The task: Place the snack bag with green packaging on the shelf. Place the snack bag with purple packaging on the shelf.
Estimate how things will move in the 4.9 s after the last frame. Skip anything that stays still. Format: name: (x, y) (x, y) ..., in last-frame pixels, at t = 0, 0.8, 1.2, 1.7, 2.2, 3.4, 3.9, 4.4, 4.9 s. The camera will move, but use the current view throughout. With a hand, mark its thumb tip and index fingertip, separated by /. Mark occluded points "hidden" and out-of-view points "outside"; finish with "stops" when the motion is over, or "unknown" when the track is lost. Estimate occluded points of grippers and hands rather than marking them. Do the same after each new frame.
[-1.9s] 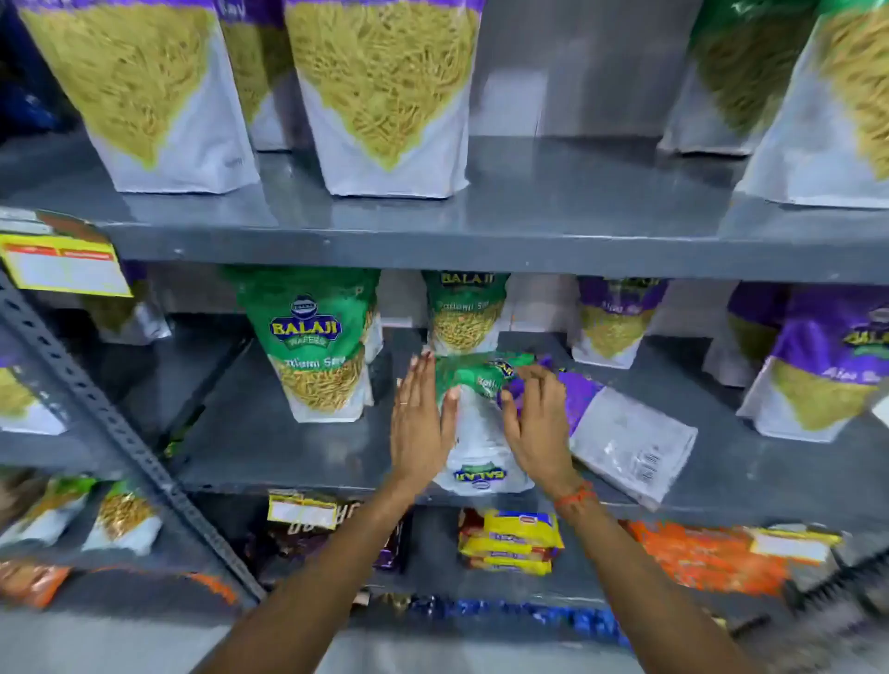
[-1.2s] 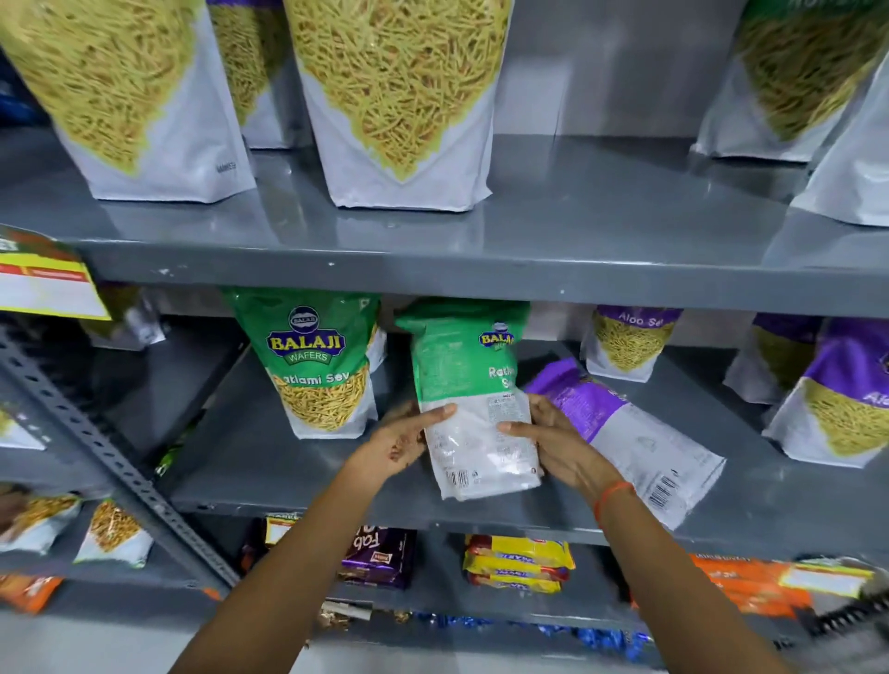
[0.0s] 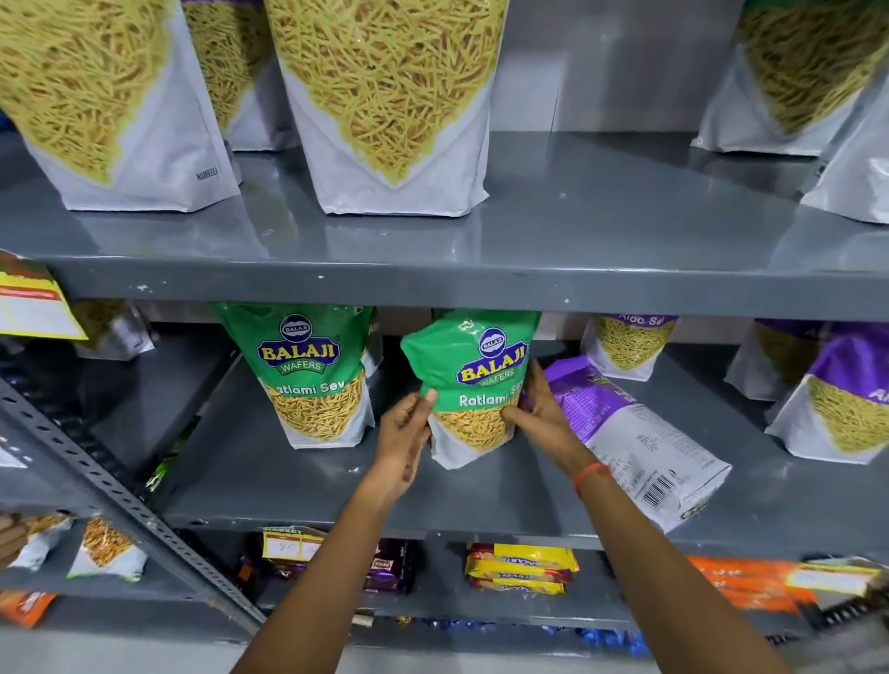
purple Balaji Aloo Sev bag: (636, 442) (636, 442) (620, 441) (658, 392) (682, 386) (685, 384) (704, 377) stops
purple Balaji Aloo Sev bag: (845, 391) (845, 391) (845, 391) (845, 391) (845, 391) (845, 391) (845, 391) (870, 392) outside
left hand: (438, 397)/(447, 391) (564, 451)/(514, 413) (601, 449)/(619, 460) (634, 398)/(639, 383) (696, 442)/(651, 417) (661, 414)/(605, 377) (868, 449)/(795, 399) (869, 482)/(825, 453) outside/(871, 497)
right hand: (499, 412)/(520, 362) (577, 433)/(595, 396) (670, 419)/(674, 449) (705, 416)/(702, 400) (717, 439)/(719, 431) (729, 412)/(750, 386) (879, 459)/outside outside outside

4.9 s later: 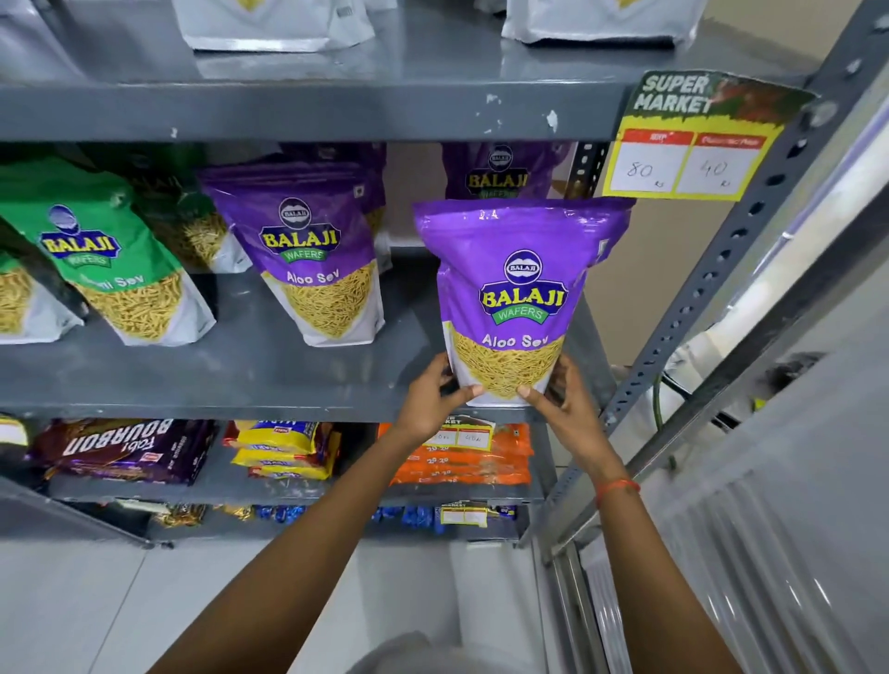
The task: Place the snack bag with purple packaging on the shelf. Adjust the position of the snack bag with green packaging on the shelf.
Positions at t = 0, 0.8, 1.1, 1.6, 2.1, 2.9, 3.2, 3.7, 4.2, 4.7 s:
green Balaji Ratlami Sev bag: (97, 257) (97, 257) (97, 257) (97, 257) (97, 257) (137, 259) (129, 299) (115, 307) (64, 306) (64, 306)
purple Balaji Aloo Sev bag: (307, 252) (323, 257) (326, 291) (307, 305) (300, 300) (319, 300) stops
green Balaji Ratlami Sev bag: (22, 295) (22, 295) (22, 295) (22, 295) (22, 295) (22, 295) (22, 295) (22, 295) (22, 295) (19, 256)
left hand: (481, 388)/(467, 360) (315, 334)/(278, 298) (302, 373)/(289, 349) (293, 388)/(284, 362) (289, 389)/(282, 360) (124, 339)/(121, 317) (104, 382)/(107, 347) (84, 396)/(91, 360) outside outside
right hand: (519, 389)/(539, 348) (352, 340)/(382, 301) (344, 372)/(359, 345) (350, 308)/(350, 301) (346, 283)/(366, 266) (161, 333)/(188, 297) (140, 376)/(174, 337) (117, 389)/(162, 352) outside outside/(39, 291)

